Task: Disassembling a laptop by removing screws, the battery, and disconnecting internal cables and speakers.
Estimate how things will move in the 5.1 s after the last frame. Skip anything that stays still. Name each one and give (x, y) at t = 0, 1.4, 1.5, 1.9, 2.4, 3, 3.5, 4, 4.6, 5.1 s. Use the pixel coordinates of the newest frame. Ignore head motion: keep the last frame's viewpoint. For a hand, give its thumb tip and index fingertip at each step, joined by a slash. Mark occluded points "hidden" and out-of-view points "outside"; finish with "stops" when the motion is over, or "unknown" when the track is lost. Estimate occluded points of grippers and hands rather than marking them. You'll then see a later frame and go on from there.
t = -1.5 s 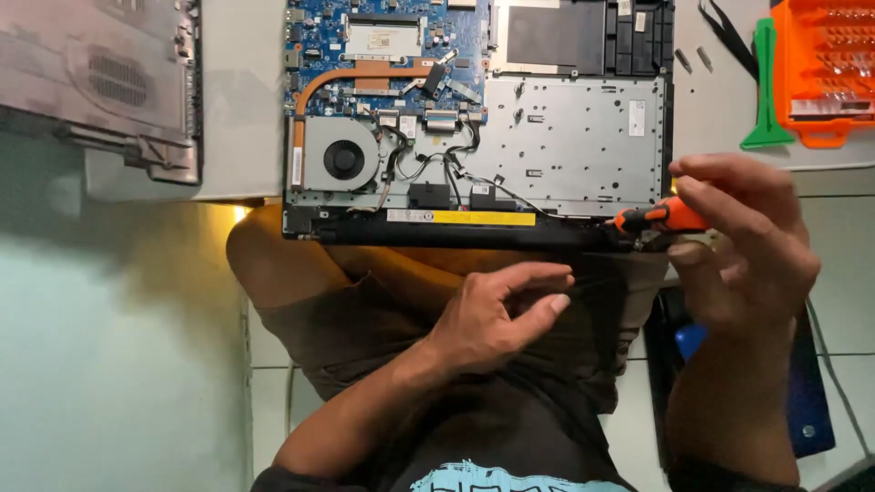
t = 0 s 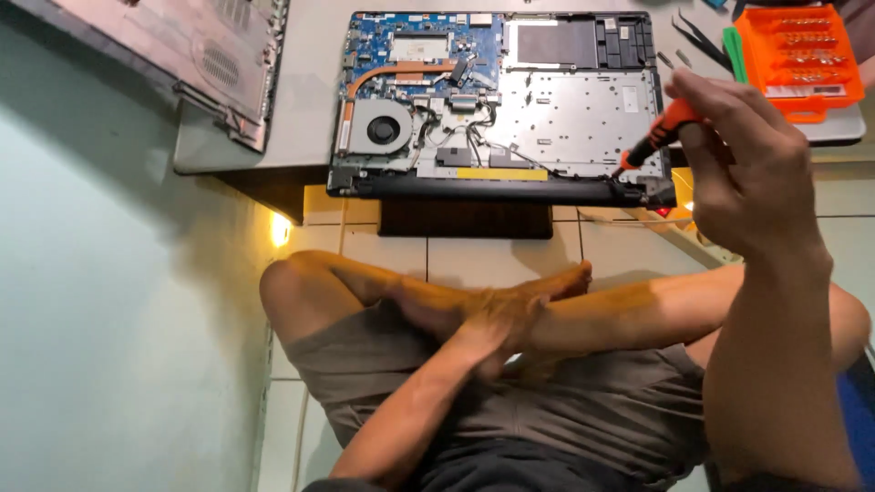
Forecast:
orange and black screwdriver: (659, 134) (648, 161) (653, 170) (660, 177) (660, 169) (667, 171) (670, 174) (664, 162) (657, 165) (677, 173)
left hand: (549, 300)/(583, 273) (495, 299)/(486, 295) (494, 300)/(484, 297) (496, 301)/(484, 312) (497, 304)/(486, 314) (463, 314)/(456, 320) (489, 300)/(479, 307) (492, 305)/(482, 311) (610, 215)/(595, 195) (615, 186)/(607, 152)
right hand: (689, 131)/(674, 84) (657, 203)/(674, 142) (672, 172)/(680, 152) (683, 190)/(689, 169) (688, 188)/(695, 164) (698, 213)/(704, 158) (699, 181)/(703, 165) (690, 169)/(695, 145) (679, 191)/(691, 164) (682, 207)/(723, 147)

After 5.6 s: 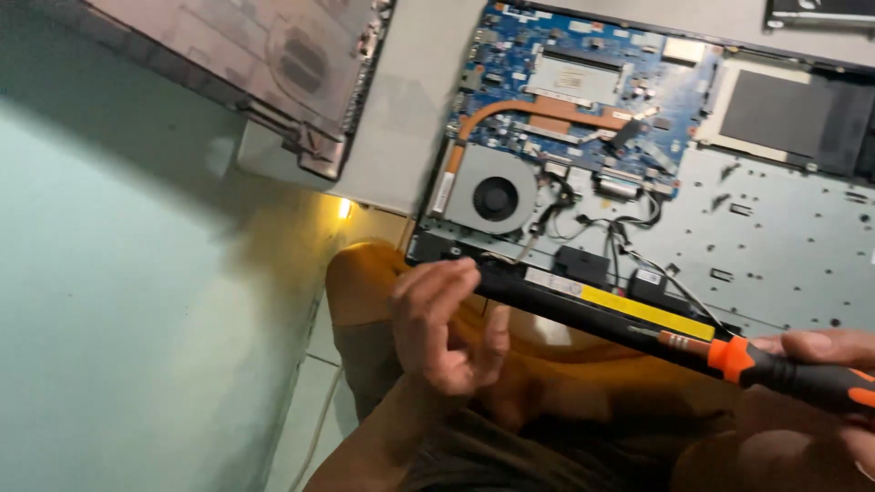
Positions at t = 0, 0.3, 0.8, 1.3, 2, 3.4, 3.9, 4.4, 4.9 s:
orange and black screwdriver: (779, 372) (629, 302) (573, 284) (554, 288) (528, 290) (508, 267) (511, 274) (510, 295) (522, 292)
left hand: (514, 315)/(484, 276) (472, 298)/(429, 239) (475, 296)/(436, 246) (484, 298)/(437, 246) (483, 294)/(436, 243) (476, 297)/(482, 250) (477, 307)/(485, 255) (476, 326)/(482, 277) (490, 313)/(494, 263)
right hand: (830, 394)/(807, 357) (682, 297)/(673, 275) (588, 285)/(622, 251) (571, 304)/(545, 274) (527, 342)/(517, 321) (518, 319)/(492, 273) (555, 324)/(527, 252) (535, 359)/(527, 245) (561, 346)/(538, 265)

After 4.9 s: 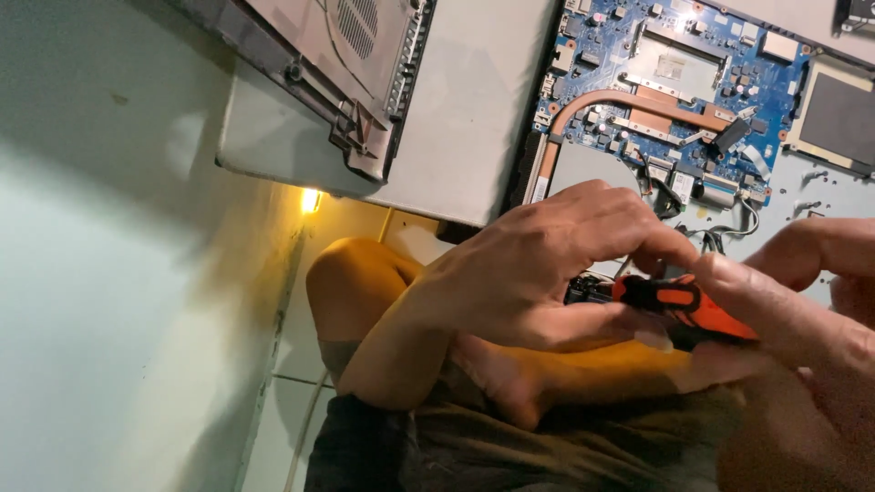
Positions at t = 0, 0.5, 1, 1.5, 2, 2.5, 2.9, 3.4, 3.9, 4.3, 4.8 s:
orange and black screwdriver: (681, 302) (696, 281) (696, 289) (699, 293) (705, 292) (696, 315) (699, 301) (734, 299) (833, 359) (642, 337) (647, 359)
long black laptop battery with yellow label: (712, 342) (712, 342) (712, 342) (712, 342) (712, 342) (712, 342) (712, 342) (712, 342) (712, 342) (727, 357) (719, 363)
small dark screw: hidden hidden hidden hidden hidden hidden hidden hidden (582, 199) (578, 175) (566, 175)
left hand: (650, 331)/(688, 273) (631, 306)/(684, 269) (635, 311)/(681, 278) (635, 311)/(680, 272) (615, 297)/(658, 258) (600, 288)/(599, 291) (595, 290)/(603, 295) (597, 289)/(601, 290) (557, 210)/(556, 200) (554, 187)/(558, 179) (546, 184)/(552, 177)
right hand: (693, 355)/(694, 269) (723, 320)/(704, 273) (709, 323)/(720, 283) (710, 343)/(753, 256) (732, 316)/(760, 256) (678, 358)/(719, 281) (692, 334)/(718, 289) (706, 317)/(803, 269) (766, 373)/(825, 282) (594, 364)/(597, 302) (607, 383)/(605, 336)

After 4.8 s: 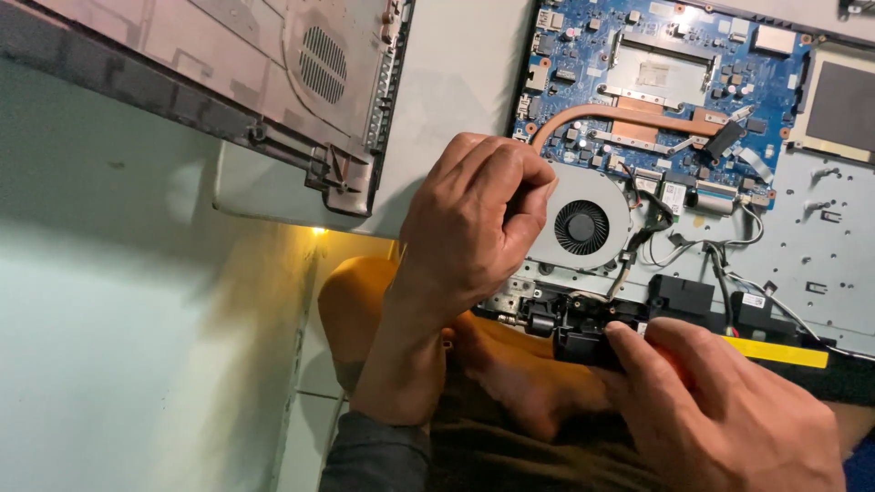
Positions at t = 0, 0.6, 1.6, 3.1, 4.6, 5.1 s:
orange and black screwdriver: (667, 361) outside outside outside outside outside
long black laptop battery with yellow label: (745, 366) (781, 373) (781, 373) (755, 375) (747, 369) (745, 369)
small dark screw: (555, 180) hidden outside outside stops
left hand: (542, 188)/(545, 182) (621, 278)/(632, 262) outside/(798, 485) (856, 404)/(853, 405) stops
right hand: (626, 385)/(621, 337) outside/(738, 487) outside outside outside outside

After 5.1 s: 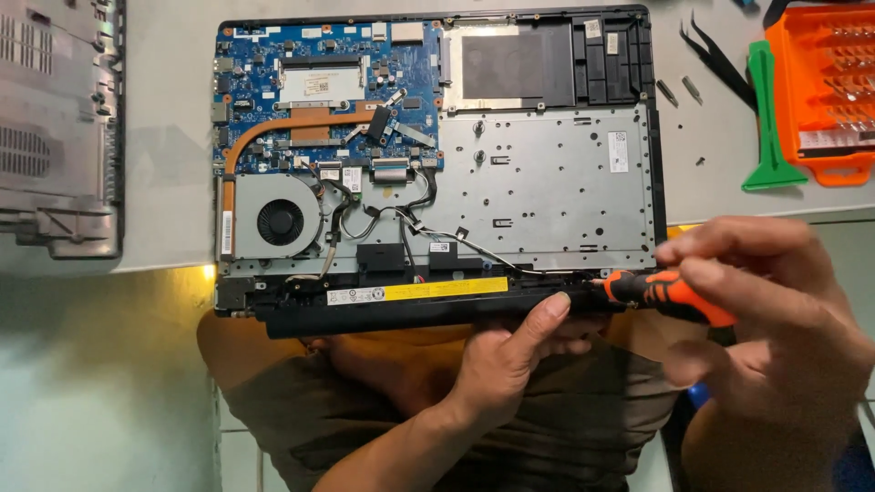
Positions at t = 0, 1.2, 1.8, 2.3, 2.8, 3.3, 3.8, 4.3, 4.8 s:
orange and black screwdriver: (664, 292) (674, 279) (741, 280) outside (720, 426) (773, 196) (724, 238) (674, 281) (624, 325)
small dark screw: hidden hidden hidden hidden (666, 437) (728, 162) (678, 177) stops
left hand: (553, 304)/(586, 309) (577, 379)/(581, 342) (596, 314)/(587, 265) (634, 409)/(632, 405) (643, 437)/(643, 446) (498, 359)/(509, 361) (419, 329)/(417, 295) (384, 326)/(405, 300) (354, 322)/(389, 304)
right hand: (674, 336)/(698, 268) (686, 289)/(705, 247) (700, 298)/(813, 227) (787, 410)/(795, 399) (663, 440)/(672, 439) (736, 174)/(743, 164) (566, 317)/(582, 258) (564, 311)/(567, 270) (579, 322)/(575, 278)

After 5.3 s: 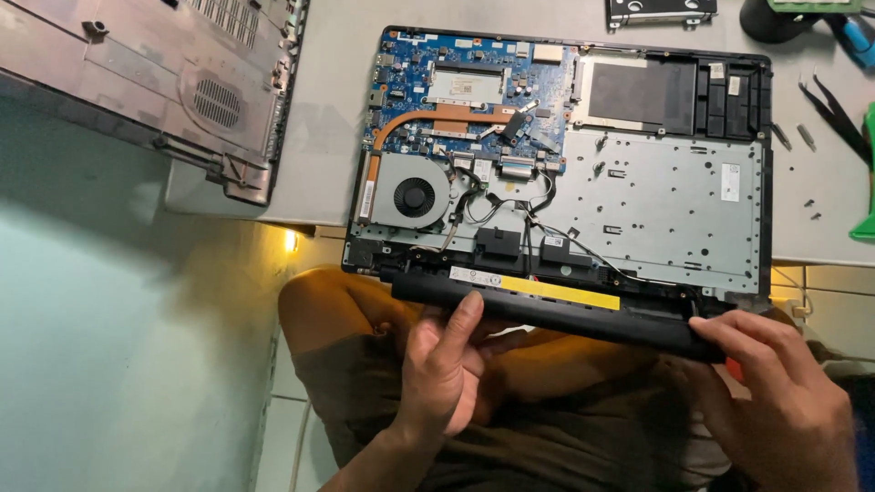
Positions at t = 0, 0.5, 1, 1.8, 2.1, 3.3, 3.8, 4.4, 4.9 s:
orange and black screwdriver: (736, 369) (733, 375) (713, 423) (548, 423) (556, 423) (558, 431) stops
long black laptop battery with yellow label: (544, 309) (544, 300) (536, 313) (524, 324) (515, 321) (535, 330) (532, 333) (526, 331) (537, 331)
left hand: (473, 305)/(495, 295) (504, 315)/(489, 266) (519, 303)/(498, 260) (507, 331)/(498, 319) (497, 325)/(487, 316) (514, 319)/(535, 312) (511, 322)/(530, 310) (492, 329)/(509, 329) (492, 328)/(506, 325)
right hand: (694, 374)/(706, 321) (677, 369)/(699, 326) (707, 430)/(726, 388) (557, 448)/(552, 403) (556, 435)/(553, 390) (674, 389)/(661, 368) (669, 384)/(654, 369) (668, 373)/(648, 383) (683, 369)/(653, 364)

